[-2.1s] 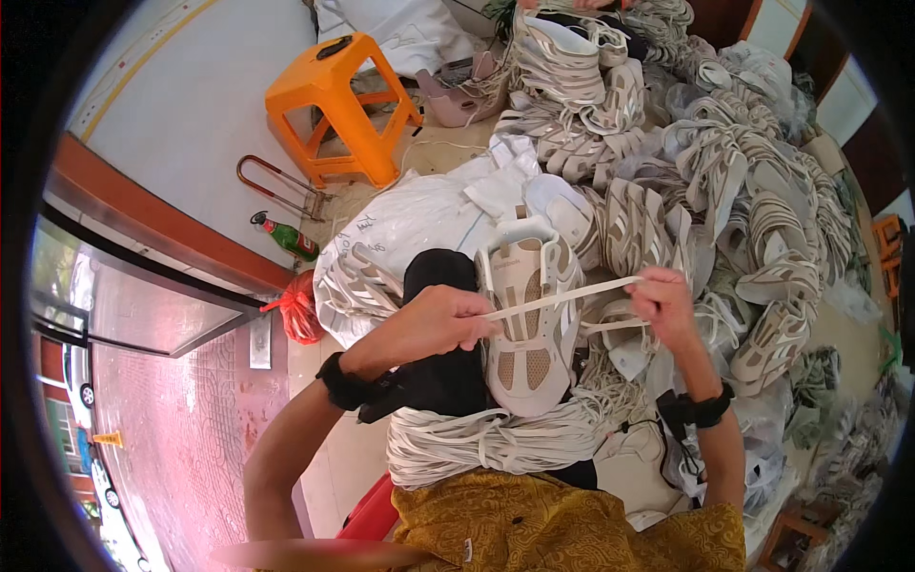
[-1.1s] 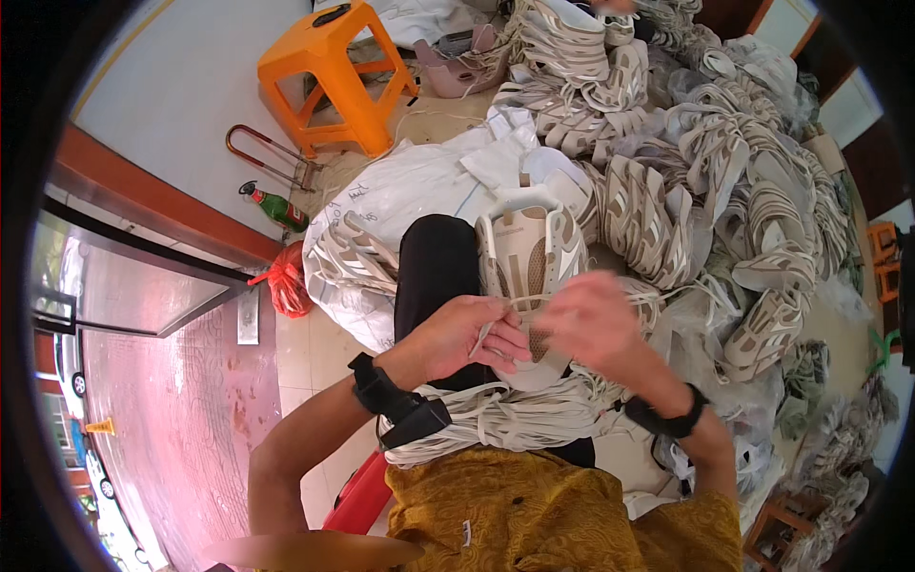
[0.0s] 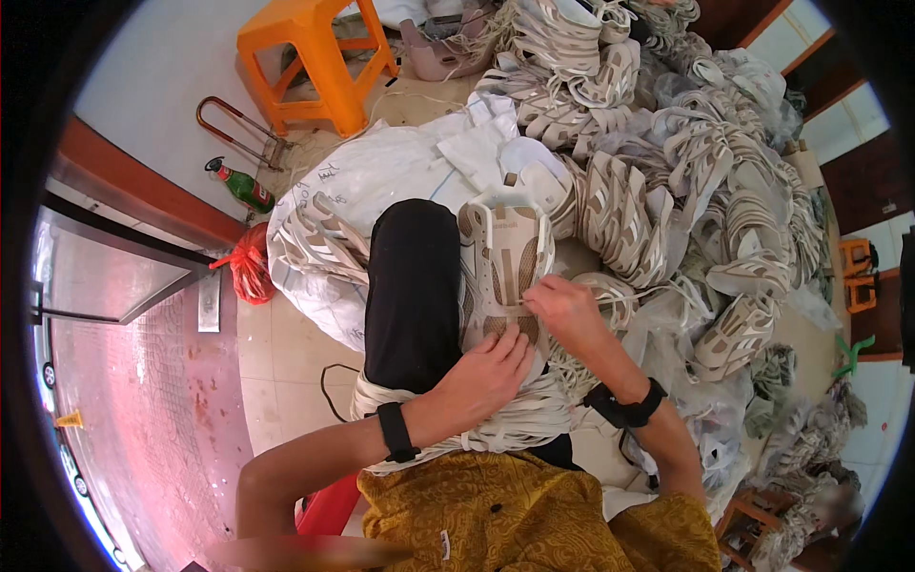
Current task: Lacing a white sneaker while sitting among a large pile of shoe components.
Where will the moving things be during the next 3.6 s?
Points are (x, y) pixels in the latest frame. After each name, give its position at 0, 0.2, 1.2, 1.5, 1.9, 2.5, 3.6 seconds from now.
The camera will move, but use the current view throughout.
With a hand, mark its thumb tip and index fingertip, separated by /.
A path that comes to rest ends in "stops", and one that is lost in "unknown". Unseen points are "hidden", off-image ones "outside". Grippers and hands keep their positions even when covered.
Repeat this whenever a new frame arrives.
flat white shoelace: (518, 309) (521, 308) (515, 311) (509, 310) (502, 308) (508, 307) (489, 310)
left hand: (504, 380)/(526, 345) (508, 379)/(528, 344) (500, 395)/(526, 355) (502, 395)/(527, 352) (500, 395)/(526, 354) (483, 318)/(485, 309) (473, 313)/(460, 312)
right hand: (535, 305)/(540, 305) (535, 305)/(538, 305) (527, 311)/(527, 308) (520, 310)/(519, 299) (515, 309)/(510, 300) (507, 305)/(509, 294) (503, 320)/(508, 294)

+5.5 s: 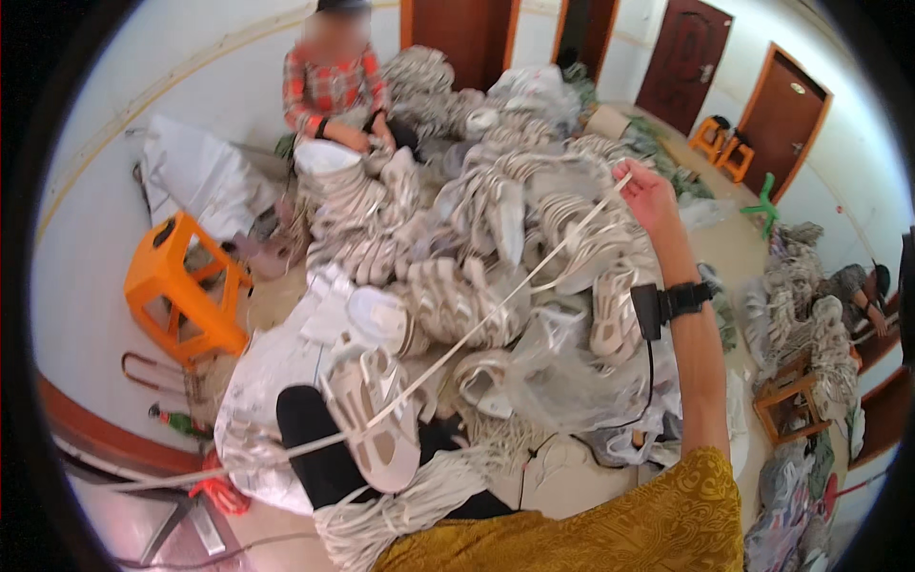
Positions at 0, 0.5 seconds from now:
flat white shoelace: (365, 429) (361, 450)

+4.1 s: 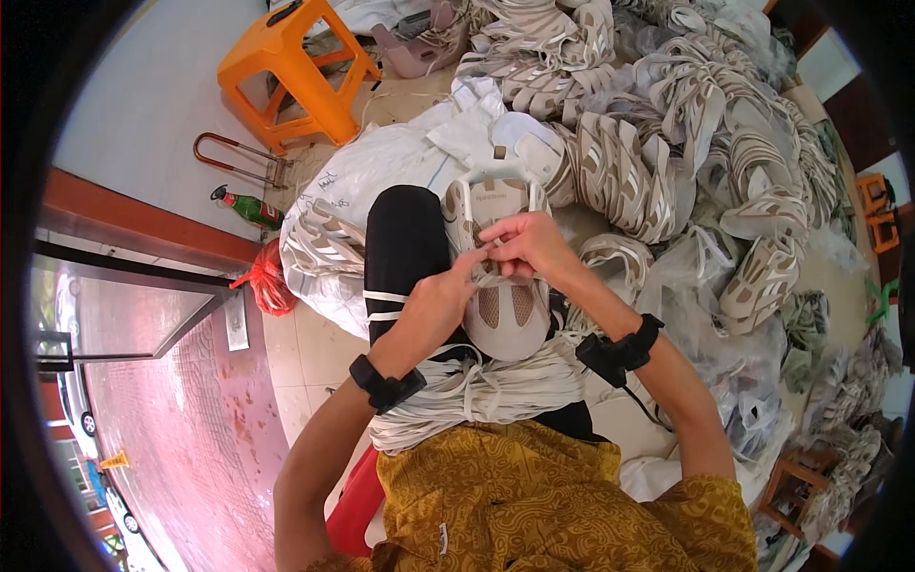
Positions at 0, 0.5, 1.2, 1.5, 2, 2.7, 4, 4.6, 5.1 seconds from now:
white and beige sneaker upper: (500, 266) (500, 265) (504, 261) (503, 255) (515, 251) (511, 256) (518, 259) (515, 254) (519, 249)
flat white shoelace: (497, 282) (491, 284) (493, 288) (507, 276) (509, 284) (517, 287) (521, 285) (508, 290) (515, 284)
left hand: (471, 285)/(473, 265) (463, 295)/(464, 263) (464, 294)/(451, 279) (482, 284)/(469, 271) (508, 257)/(503, 258) (517, 259)/(502, 265) (519, 267)/(526, 269) (519, 280)/(512, 282) (520, 251)/(523, 251)
right hand: (492, 252)/(483, 242) (488, 264)/(483, 256) (484, 281)/(474, 269) (502, 257)/(491, 247) (534, 307)/(527, 299) (535, 285)/(535, 292) (539, 277)/(541, 258) (544, 279)/(556, 275) (528, 269)/(531, 267)

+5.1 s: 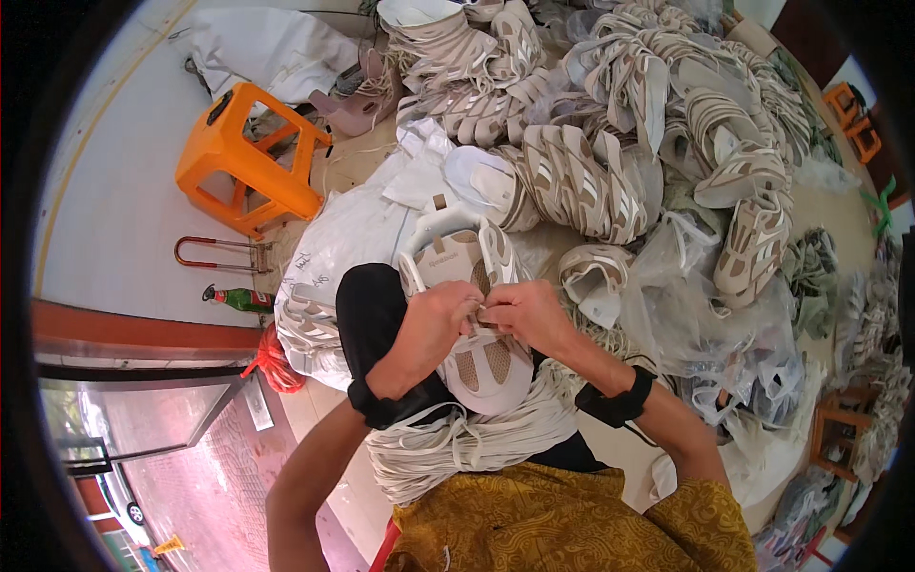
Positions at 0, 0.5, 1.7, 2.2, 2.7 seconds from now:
white and beige sneaker upper: (469, 307) (466, 303) (438, 337) stops
flat white shoelace: (478, 337) (482, 336) (451, 346) (449, 353) (454, 340)
left hand: (473, 307)/(478, 303) (484, 305)/(494, 298) (400, 229)/(423, 230) (391, 214)/(417, 220) (375, 206)/(373, 197)
right hand: (488, 320)/(492, 316) (481, 315)/(483, 311) (413, 256)/(421, 255) (418, 264)/(415, 247) (433, 232)/(425, 244)

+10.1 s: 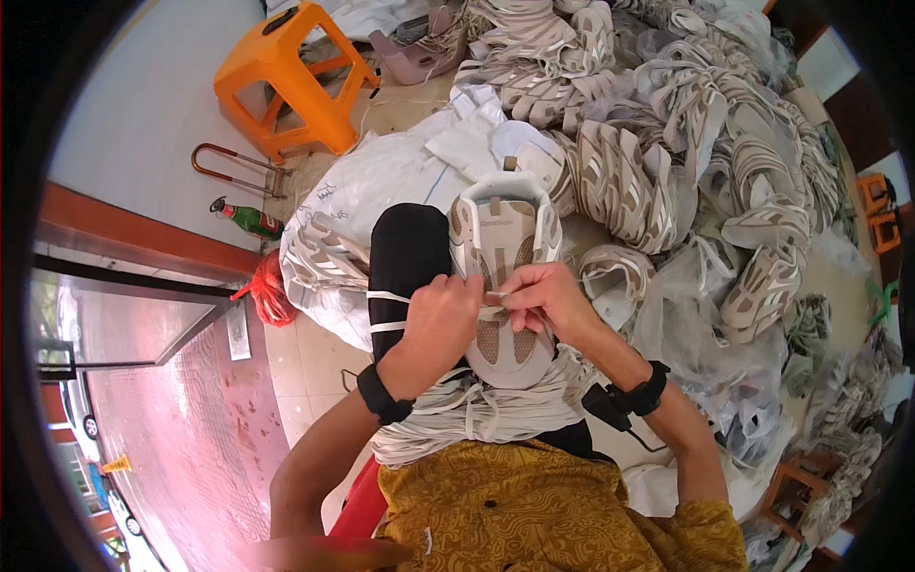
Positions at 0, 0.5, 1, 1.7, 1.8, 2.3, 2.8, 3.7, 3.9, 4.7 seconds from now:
flat white shoelace: (493, 307) (503, 306) (496, 309) (524, 308) stops
left hand: (468, 300)/(468, 298) (474, 302)/(477, 290) (474, 296)/(469, 298) (514, 277)/(508, 278) (515, 275)/(511, 276) (519, 277)/(512, 279) (519, 279)/(517, 279) (517, 287)/(516, 292) (522, 280)/(522, 282) (511, 284)/(511, 276)
right hand: (505, 294)/(503, 298) (516, 294)/(514, 298) (516, 307)/(512, 307) (545, 293)/(543, 299) (546, 293)/(548, 294) (541, 298)/(549, 298) (535, 294)/(539, 293) (532, 299)/(533, 293) (531, 297)/(532, 270) (539, 293)/(538, 280)

